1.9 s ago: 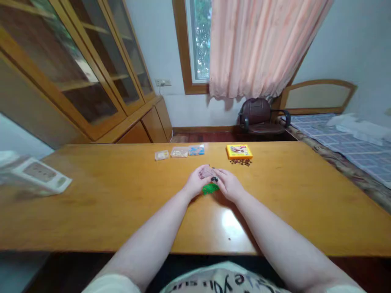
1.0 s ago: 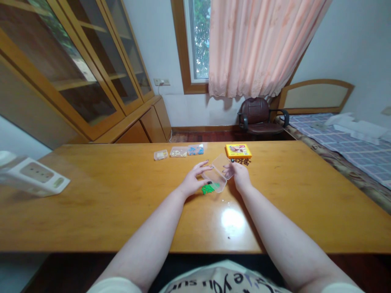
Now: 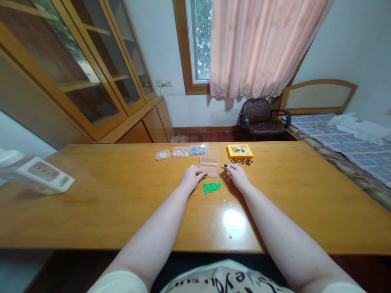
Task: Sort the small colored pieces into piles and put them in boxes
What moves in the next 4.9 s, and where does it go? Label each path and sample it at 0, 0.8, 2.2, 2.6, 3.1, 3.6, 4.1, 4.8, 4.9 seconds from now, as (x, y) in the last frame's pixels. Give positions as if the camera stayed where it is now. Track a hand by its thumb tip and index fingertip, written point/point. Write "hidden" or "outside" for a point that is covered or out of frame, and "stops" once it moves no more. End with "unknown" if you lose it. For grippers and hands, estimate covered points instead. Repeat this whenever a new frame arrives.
left hand: (205, 174)/(205, 174) (203, 177)/(203, 177) (204, 182)/(204, 183) (204, 183)/(205, 184) (204, 183)/(204, 184) (205, 174)/(205, 174) (202, 181)/(203, 182) (200, 185)/(201, 185) (201, 184)/(201, 185)
right hand: (225, 166)/(224, 170) (223, 186)/(220, 183) (220, 174)/(221, 176) (216, 182)/(214, 183) (215, 185)/(214, 186) (215, 182)/(215, 183) (219, 172)/(218, 171) (214, 185)/(208, 183) (213, 186)/(208, 184)

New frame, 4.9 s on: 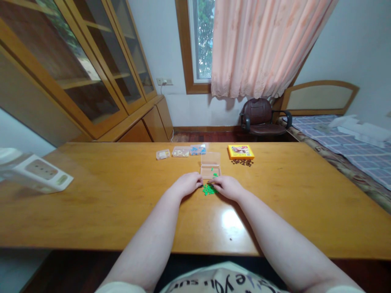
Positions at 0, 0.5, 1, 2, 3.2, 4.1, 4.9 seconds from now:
left hand: (201, 185)/(201, 185) (201, 172)/(202, 173) (205, 184)/(204, 184) (205, 174)/(205, 174) (206, 173)/(206, 174) (208, 183)/(207, 184) (202, 183)/(202, 183)
right hand: (213, 186)/(208, 185) (216, 184)/(214, 185) (216, 182)/(216, 184) (221, 171)/(220, 175) (223, 184)/(218, 184) (219, 185)/(218, 186) (219, 182)/(219, 184)

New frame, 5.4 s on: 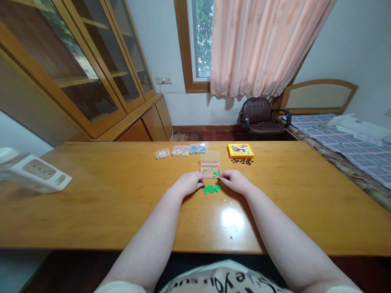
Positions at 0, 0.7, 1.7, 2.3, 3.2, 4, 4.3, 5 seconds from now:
left hand: (203, 186)/(202, 186) (202, 176)/(203, 176) (203, 188)/(203, 190) (203, 175)/(204, 173) (203, 177)/(205, 178) (204, 179)/(205, 179) stops
right hand: (220, 179)/(221, 183) (223, 188)/(220, 185) (222, 176)/(223, 178) (225, 181)/(225, 180) (229, 167)/(228, 167) (222, 172)/(222, 173) (223, 185)/(217, 185) (222, 185)/(218, 185)

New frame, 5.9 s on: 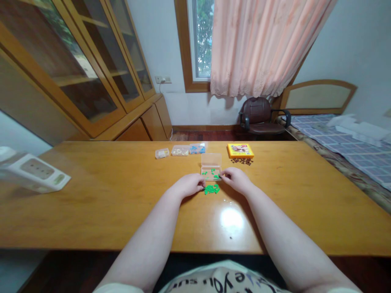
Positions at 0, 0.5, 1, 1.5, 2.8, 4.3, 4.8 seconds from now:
left hand: (202, 188)/(204, 188) (201, 187)/(202, 189) (201, 189)/(202, 189) (203, 175)/(205, 174) (203, 175)/(205, 175) (203, 186)/(202, 187) (204, 175)/(205, 176)
right hand: (221, 177)/(220, 179) (220, 185)/(218, 186) (220, 188)/(215, 189) (220, 188)/(217, 189) (219, 182)/(220, 185) (220, 178)/(218, 177) (218, 188)/(215, 188)

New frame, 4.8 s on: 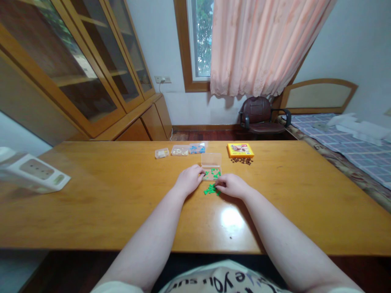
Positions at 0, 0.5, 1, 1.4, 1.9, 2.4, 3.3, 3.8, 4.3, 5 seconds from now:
left hand: (204, 175)/(205, 176) (206, 191)/(207, 190) (208, 194)/(209, 193) (209, 192)/(208, 193) (206, 178)/(206, 179) (204, 188)/(205, 186) (203, 186)/(203, 187) (207, 190)/(206, 188) (204, 190)/(204, 190) (203, 191)/(205, 191)

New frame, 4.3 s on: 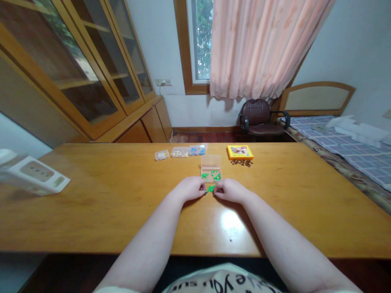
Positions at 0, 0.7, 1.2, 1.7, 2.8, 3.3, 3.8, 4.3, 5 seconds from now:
left hand: (204, 192)/(204, 192) (203, 193)/(205, 193) (203, 195)/(205, 194) (202, 199)/(205, 198) (204, 177)/(207, 174) (214, 189)/(212, 188) (212, 190)/(212, 189) stops
right hand: (216, 194)/(214, 196) (215, 191)/(215, 192) (217, 189)/(216, 190) (217, 190)/(216, 192) (225, 191)/(220, 192) (223, 189)/(218, 191) (221, 190)/(221, 191) (218, 186)/(217, 187) (218, 182)/(217, 184)

